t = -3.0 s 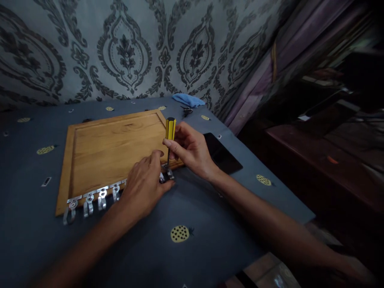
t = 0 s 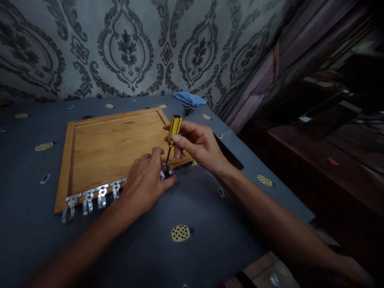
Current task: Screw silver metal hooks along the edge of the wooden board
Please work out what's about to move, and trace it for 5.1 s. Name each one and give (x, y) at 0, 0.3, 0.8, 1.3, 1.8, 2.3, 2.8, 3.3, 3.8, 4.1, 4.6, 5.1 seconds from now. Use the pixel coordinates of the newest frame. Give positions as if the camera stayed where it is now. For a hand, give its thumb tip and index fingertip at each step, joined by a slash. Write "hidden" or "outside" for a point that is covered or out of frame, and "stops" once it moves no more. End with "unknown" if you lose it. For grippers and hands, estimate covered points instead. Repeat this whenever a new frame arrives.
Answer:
yellow and black screwdriver: (173, 136) (176, 137) (178, 135) (180, 135) (177, 139) (174, 150) (177, 138) (173, 137) (174, 136) (177, 136) stops
right hand: (169, 137)/(169, 136) (167, 140)/(179, 136) (169, 134)/(184, 134) (170, 133)/(187, 135) (164, 144)/(182, 141) (160, 158)/(172, 153) (169, 134)/(175, 138) (166, 137)/(174, 138) (166, 137)/(171, 133) (167, 135)/(181, 136) (167, 137)/(182, 140) (165, 140)/(183, 141)

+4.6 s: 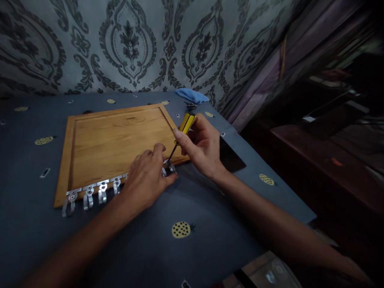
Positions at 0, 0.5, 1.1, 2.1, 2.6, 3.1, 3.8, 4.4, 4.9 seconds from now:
right hand: (170, 132)/(185, 136) (167, 135)/(185, 137) (167, 140)/(169, 140) (170, 135)/(181, 133) (170, 134)/(184, 131) (167, 136)/(185, 136) (172, 131)/(185, 135) (171, 132)/(184, 137) (170, 132)/(175, 133)

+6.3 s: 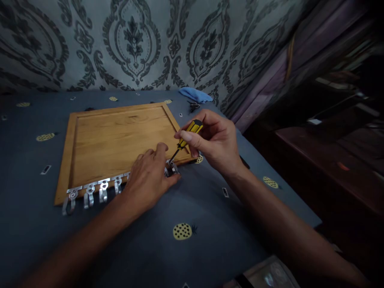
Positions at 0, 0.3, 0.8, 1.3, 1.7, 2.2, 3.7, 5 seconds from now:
yellow and black screwdriver: (186, 138) (193, 132) (185, 136) (185, 137) (182, 143) (182, 147) (184, 139) (182, 136)
right hand: (178, 132)/(188, 134) (199, 112)/(191, 114) (186, 121)/(186, 126) (183, 126)/(185, 127) (178, 140)/(178, 137) (174, 149)/(174, 144) (176, 135)/(183, 132) (174, 134)/(176, 126)

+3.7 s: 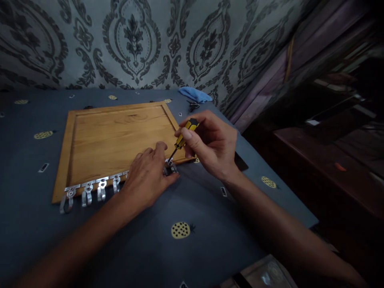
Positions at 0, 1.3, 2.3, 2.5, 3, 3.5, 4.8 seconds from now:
yellow and black screwdriver: (183, 138) (181, 135) (183, 135) (193, 129) (184, 135) (180, 137) (180, 134)
right hand: (175, 133)/(182, 130) (173, 132)/(175, 125) (173, 131)/(187, 131) (186, 120)/(197, 124) (174, 133)/(186, 134) (169, 140)/(181, 137) (174, 133)/(175, 129)

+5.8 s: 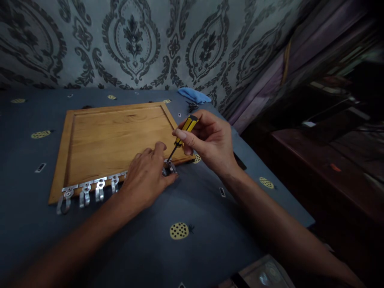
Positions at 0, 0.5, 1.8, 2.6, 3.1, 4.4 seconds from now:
right hand: (173, 134)/(184, 131) (177, 129)/(186, 132) (185, 121)/(189, 126) (174, 132)/(181, 130) (172, 132)/(188, 131) (178, 126)/(192, 127)

